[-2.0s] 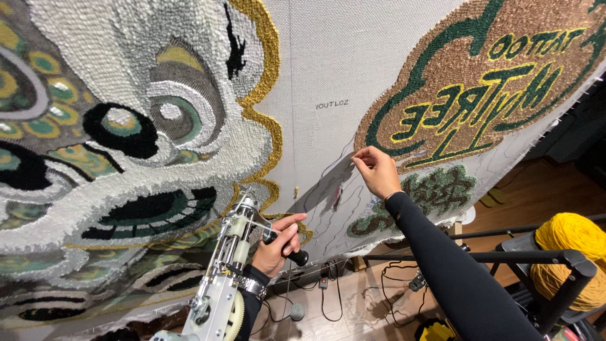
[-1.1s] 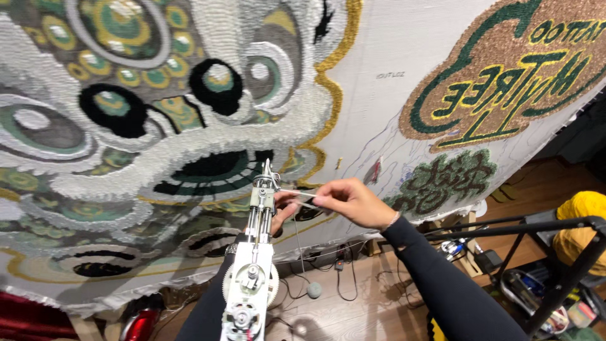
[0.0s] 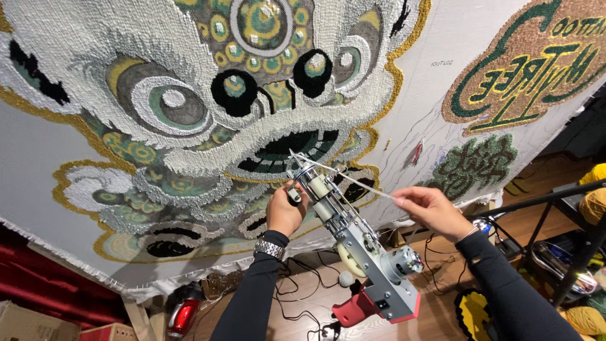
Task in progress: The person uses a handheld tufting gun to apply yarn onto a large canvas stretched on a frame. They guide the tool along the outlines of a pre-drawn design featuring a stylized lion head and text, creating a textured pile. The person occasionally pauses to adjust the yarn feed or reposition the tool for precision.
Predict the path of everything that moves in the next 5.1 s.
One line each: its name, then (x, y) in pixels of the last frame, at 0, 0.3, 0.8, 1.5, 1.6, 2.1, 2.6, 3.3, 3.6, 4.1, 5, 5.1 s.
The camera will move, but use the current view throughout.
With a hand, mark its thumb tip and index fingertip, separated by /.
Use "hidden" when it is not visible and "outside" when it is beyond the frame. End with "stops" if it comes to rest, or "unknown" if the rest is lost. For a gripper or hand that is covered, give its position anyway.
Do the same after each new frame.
tufting gun with pink handle: (352, 239) (358, 224) (353, 231) (330, 216) (325, 209) (298, 189) (287, 176) (294, 163) (299, 159) (301, 98) outside outside
white yarn strand: (360, 184) (311, 173) (277, 176) (245, 192) (240, 188) (218, 174) (215, 154) (218, 137) (226, 125) (211, 61) hidden hidden
left hand: (305, 194)/(296, 189) (309, 205)/(307, 206) (280, 213)/(277, 209) (274, 237)/(261, 228) (267, 239)/(257, 225) (240, 219)/(245, 210) (229, 199)/(238, 193) (226, 196)/(232, 180) (240, 184)/(228, 200) (241, 126)/(230, 148) (217, 30)/(203, 58) (217, 29)/(202, 58)
right hand: (400, 204)/(393, 201) (392, 229)/(377, 216) (432, 235)/(389, 237) (382, 227)/(370, 226) (378, 219)/(364, 225) (358, 190)/(342, 196) (341, 184)/(333, 192) (360, 182)/(337, 195) (364, 186)/(340, 194) (360, 134)/(332, 155) (264, 19)/(278, 52) (264, 21)/(278, 53)

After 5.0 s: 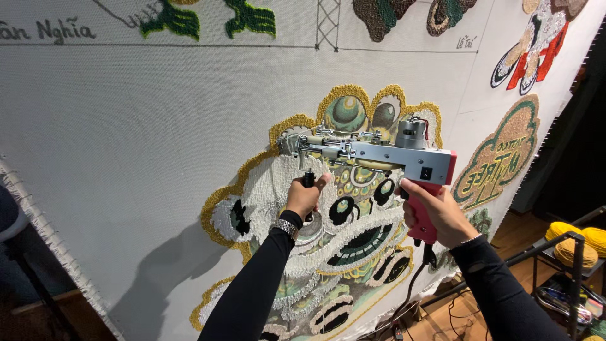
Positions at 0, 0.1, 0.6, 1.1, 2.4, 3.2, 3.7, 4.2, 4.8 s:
tufting gun with pink handle: (373, 153) (373, 153) (372, 157) (368, 158) (336, 144) (337, 144) (359, 148) (382, 152) (382, 163)
left hand: (329, 176)/(316, 192) (328, 175)/(316, 192) (327, 179)/(314, 198) (323, 180)/(310, 198) (299, 163)/(291, 183) (298, 162)/(291, 182) (321, 169)/(325, 167) (335, 176)/(333, 183) (273, 142)/(272, 140)
right hand: (406, 183)/(406, 195) (406, 184)/(405, 195) (406, 189)/(402, 199) (399, 187)/(400, 200) (357, 169)/(358, 182) (358, 171)/(359, 185) (397, 176)/(382, 184) (425, 184)/(401, 188) (424, 193)/(408, 203)

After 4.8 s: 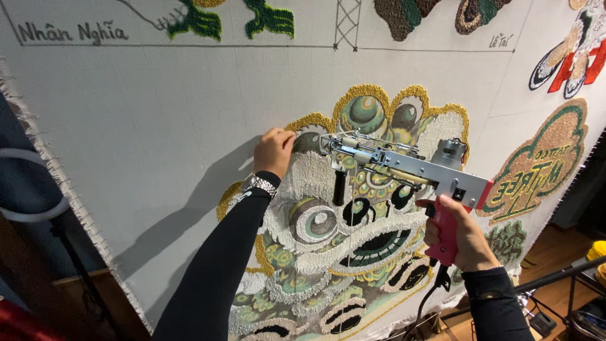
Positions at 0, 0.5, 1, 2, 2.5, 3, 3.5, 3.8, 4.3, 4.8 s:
tufting gun with pink handle: (402, 164) (393, 164) (392, 162) (390, 166) (390, 154) (388, 151) (387, 148) (374, 144) (356, 141) (354, 140)
white yarn strand: (352, 213) (338, 206) (332, 218) (332, 244) (336, 234) (332, 229) (332, 229) (325, 221) (315, 209) (307, 209)
left hand: (293, 137)/(292, 135) (299, 140)/(299, 133) (293, 139)/(295, 158) (345, 196)/(338, 202) (344, 181)/(341, 185) (345, 178)/(339, 182) (344, 173)/(336, 181) (335, 167)/(332, 171) (320, 161)/(316, 164) (316, 156)/(314, 170)
right hand: (445, 198)/(428, 207) (435, 197)/(410, 202) (435, 195)/(409, 201) (437, 193)/(410, 203) (436, 182)/(407, 193) (433, 178)/(406, 191) (427, 176)/(402, 188) (411, 172)/(393, 183) (378, 169)/(370, 180) (373, 168)/(370, 182)

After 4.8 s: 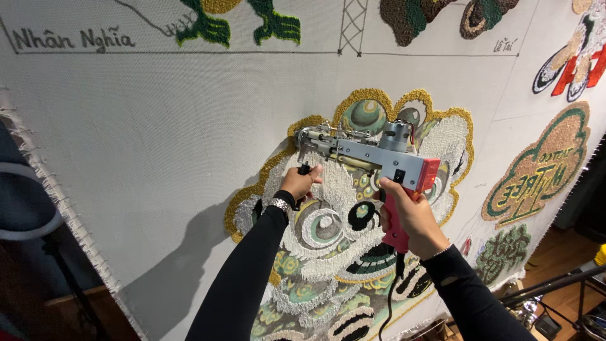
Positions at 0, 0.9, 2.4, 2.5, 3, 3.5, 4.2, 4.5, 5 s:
tufting gun with pink handle: (360, 152) (363, 152) (398, 162) (397, 165) (396, 166) (395, 167) (387, 163) (377, 158) (362, 154)
white yarn strand: (313, 223) hidden (347, 234) (345, 234) (343, 235) (343, 236) (339, 234) (334, 232) (326, 225)
left hand: (320, 167)/(318, 181) (323, 166)/(321, 181) (352, 183)/(351, 186) (349, 185)/(351, 187) (348, 191)/(349, 194) (348, 192)/(346, 196) (346, 186)/(343, 191) (341, 182)/(336, 189) (329, 171)/(325, 177)
right hand: (383, 181)/(379, 196) (390, 182)/(385, 198) (447, 197)/(414, 203) (444, 199)/(412, 205) (441, 199)/(411, 207) (443, 199)/(411, 208) (431, 194)/(402, 204) (415, 189)/(397, 199) (390, 183)/(384, 197)

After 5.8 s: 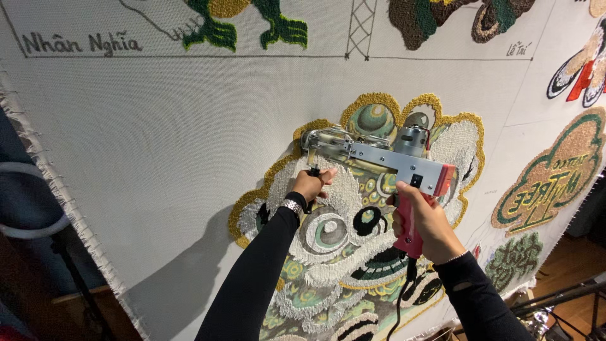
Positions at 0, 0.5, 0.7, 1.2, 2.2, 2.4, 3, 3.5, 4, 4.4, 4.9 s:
tufting gun with pink handle: (372, 155) (375, 155) (375, 154) (391, 160) (404, 171) (404, 169) (391, 159) (366, 160) (371, 159) (375, 158) (383, 158)
white yarn strand: hidden hidden hidden hidden (348, 244) (349, 243) (328, 241) (311, 239) hidden hidden hidden
left hand: (335, 168)/(331, 173) (337, 168)/(332, 175) (337, 169)/(332, 175) (348, 178)/(346, 171) (358, 194)/(356, 199) (354, 194)/(354, 197) (349, 185)/(347, 188) (325, 177)/(324, 181) (328, 174)/(327, 183) (330, 172)/(324, 189) (339, 173)/(338, 175)
right hand: (400, 186)/(397, 197) (404, 187)/(397, 200) (405, 186)/(395, 201) (431, 193)/(405, 203) (454, 206)/(423, 215) (452, 203)/(421, 214) (432, 194)/(410, 206) (394, 196)/(387, 207) (402, 196)/(393, 210) (406, 192)/(396, 207) (420, 196)/(395, 202)

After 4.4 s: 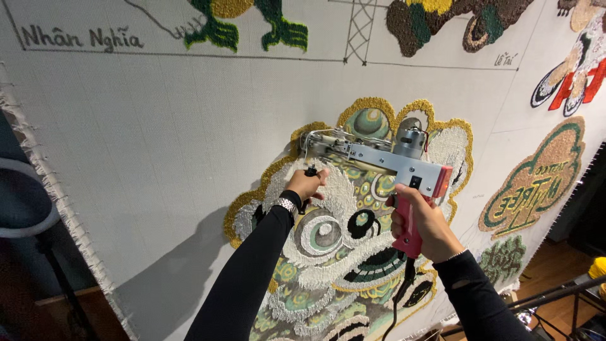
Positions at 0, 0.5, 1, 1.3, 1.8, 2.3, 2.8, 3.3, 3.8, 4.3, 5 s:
tufting gun with pink handle: (370, 155) (378, 155) (413, 159) (409, 158) (400, 157) (398, 156) (400, 153) (396, 152) (375, 148) stops
white yarn strand: hidden hidden (362, 236) (351, 234) (344, 236) (343, 239) (345, 236) (344, 230) (327, 228) (311, 226) hidden
left hand: (327, 170)/(321, 186) (336, 171)/(334, 173) (360, 179)/(365, 181) (358, 180)/(359, 185) (351, 182)/(353, 187) (347, 183)/(352, 188) (352, 183)/(352, 189) (348, 178)/(351, 184) (336, 171)/(339, 173) (334, 169)/(330, 175) (331, 165)/(330, 167)
right hand: (400, 186)/(391, 201) (413, 189)/(389, 196) (465, 192)/(429, 201) (460, 191)/(426, 200) (446, 186)/(429, 201) (443, 183)/(415, 198) (445, 181)/(415, 194) (441, 179)/(412, 191) (409, 178)/(392, 187) (405, 178)/(396, 189) (405, 179)/(394, 193)

